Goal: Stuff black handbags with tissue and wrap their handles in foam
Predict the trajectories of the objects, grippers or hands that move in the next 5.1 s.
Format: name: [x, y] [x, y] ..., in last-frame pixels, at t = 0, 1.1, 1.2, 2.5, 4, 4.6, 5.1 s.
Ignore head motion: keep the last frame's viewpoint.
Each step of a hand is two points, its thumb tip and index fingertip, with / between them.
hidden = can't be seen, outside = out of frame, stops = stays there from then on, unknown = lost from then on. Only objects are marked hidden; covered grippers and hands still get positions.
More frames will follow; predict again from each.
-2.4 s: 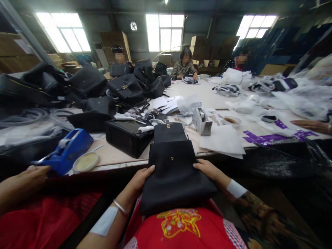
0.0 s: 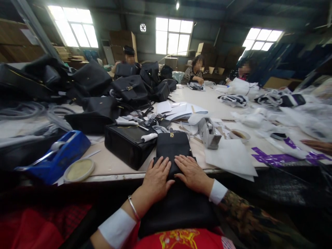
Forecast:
white tissue sheet: [199, 120] [199, 121] [196, 117] [208, 180] [200, 168] [196, 167] [202, 168]
left hand: [174, 181]/[172, 164] [172, 177]/[174, 159] [173, 178]/[174, 159] [178, 166]/[178, 166] [186, 181]/[189, 179] [188, 180]/[187, 182] [187, 178]/[189, 180]
right hand: [177, 175]/[174, 162] [197, 123]/[195, 121] [195, 122]/[192, 122] [185, 173]/[181, 167] [186, 181]/[177, 174] stops

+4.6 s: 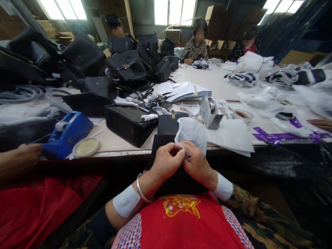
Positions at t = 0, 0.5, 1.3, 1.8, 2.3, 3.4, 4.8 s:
white tissue sheet: [192, 137] [198, 138] [192, 145] [196, 138] [187, 137] [192, 134] [194, 136]
left hand: [185, 151]/[184, 154] [184, 150]/[186, 152] [182, 148]/[183, 148] [183, 150]/[182, 151] [183, 151]/[184, 152] [184, 151]/[183, 151] [165, 142]/[163, 143]
right hand: [181, 153]/[174, 145] [182, 153]/[174, 147] [182, 153]/[175, 146] [179, 157]/[174, 147] [179, 159]/[173, 147] [180, 156]/[172, 147] [186, 145]/[186, 149]

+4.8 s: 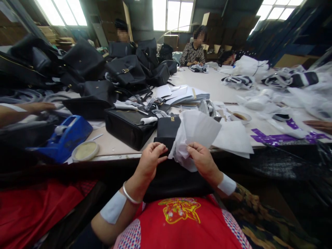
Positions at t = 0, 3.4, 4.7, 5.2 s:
white tissue sheet: hidden [203, 92] [201, 109] [196, 105]
right hand: [186, 148]/[185, 152] [208, 84]/[205, 82] [194, 103]/[197, 101] [198, 100]/[198, 102]

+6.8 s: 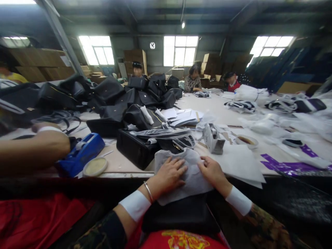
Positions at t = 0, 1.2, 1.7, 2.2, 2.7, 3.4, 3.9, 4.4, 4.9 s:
white tissue sheet: [183, 174] [179, 173] [177, 169] [182, 167] [178, 170] [179, 168] stops
left hand: [187, 185]/[190, 169] [181, 183]/[185, 167] [184, 173]/[187, 163] [186, 175]/[191, 161] [183, 178]/[188, 164] [182, 178]/[186, 161] stops
right hand: [198, 161]/[198, 158] [166, 129]/[160, 121] [180, 153]/[176, 148] [197, 154]/[196, 146] [178, 162]/[178, 153] [191, 150]/[190, 153] [187, 150]/[187, 145] [190, 140]/[190, 147] [191, 145]/[191, 137]

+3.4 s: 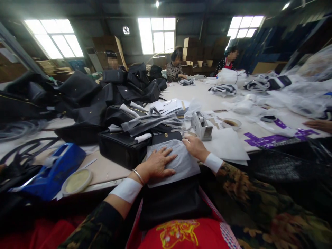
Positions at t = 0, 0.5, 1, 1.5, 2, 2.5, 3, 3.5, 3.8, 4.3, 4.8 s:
white tissue sheet: [172, 163] [171, 164] [171, 163] [171, 163] [172, 163] [168, 165] [165, 165] [164, 164] [164, 163] [165, 161] [169, 163]
left hand: [175, 175]/[178, 156] [175, 174]/[178, 156] [175, 174]/[178, 156] [175, 174]/[177, 156] [175, 175]/[178, 156] [163, 172]/[160, 156] [155, 185]/[156, 173] [147, 179]/[145, 176] [146, 183]/[150, 182] [143, 181]/[147, 184] [180, 163]/[178, 149]
right hand: [181, 143]/[180, 146] [177, 144]/[177, 139] [179, 134]/[180, 141] [180, 138]/[180, 130] [173, 143]/[170, 138] [164, 161]/[166, 149] [165, 161]/[167, 149] [164, 161]/[168, 151] [164, 160]/[168, 150] [162, 160]/[169, 149] [167, 159]/[167, 149]

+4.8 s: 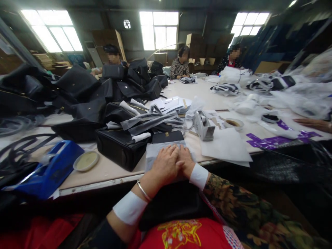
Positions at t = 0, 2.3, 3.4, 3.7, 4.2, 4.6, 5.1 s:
small white foam strip: hidden [246, 113] [161, 147] [162, 148] [167, 150] [167, 151] hidden
left hand: [181, 164]/[179, 150] [180, 168]/[175, 152] [179, 169]/[170, 152] [179, 169]/[169, 151] [179, 168]/[171, 153] [178, 168]/[171, 153] [171, 181]/[169, 166]
right hand: [168, 159]/[168, 149] [244, 118]/[237, 112] [172, 147]/[172, 148] [171, 151]/[171, 152] [168, 140]/[169, 137] [167, 141]/[169, 136] [174, 168]/[174, 167]

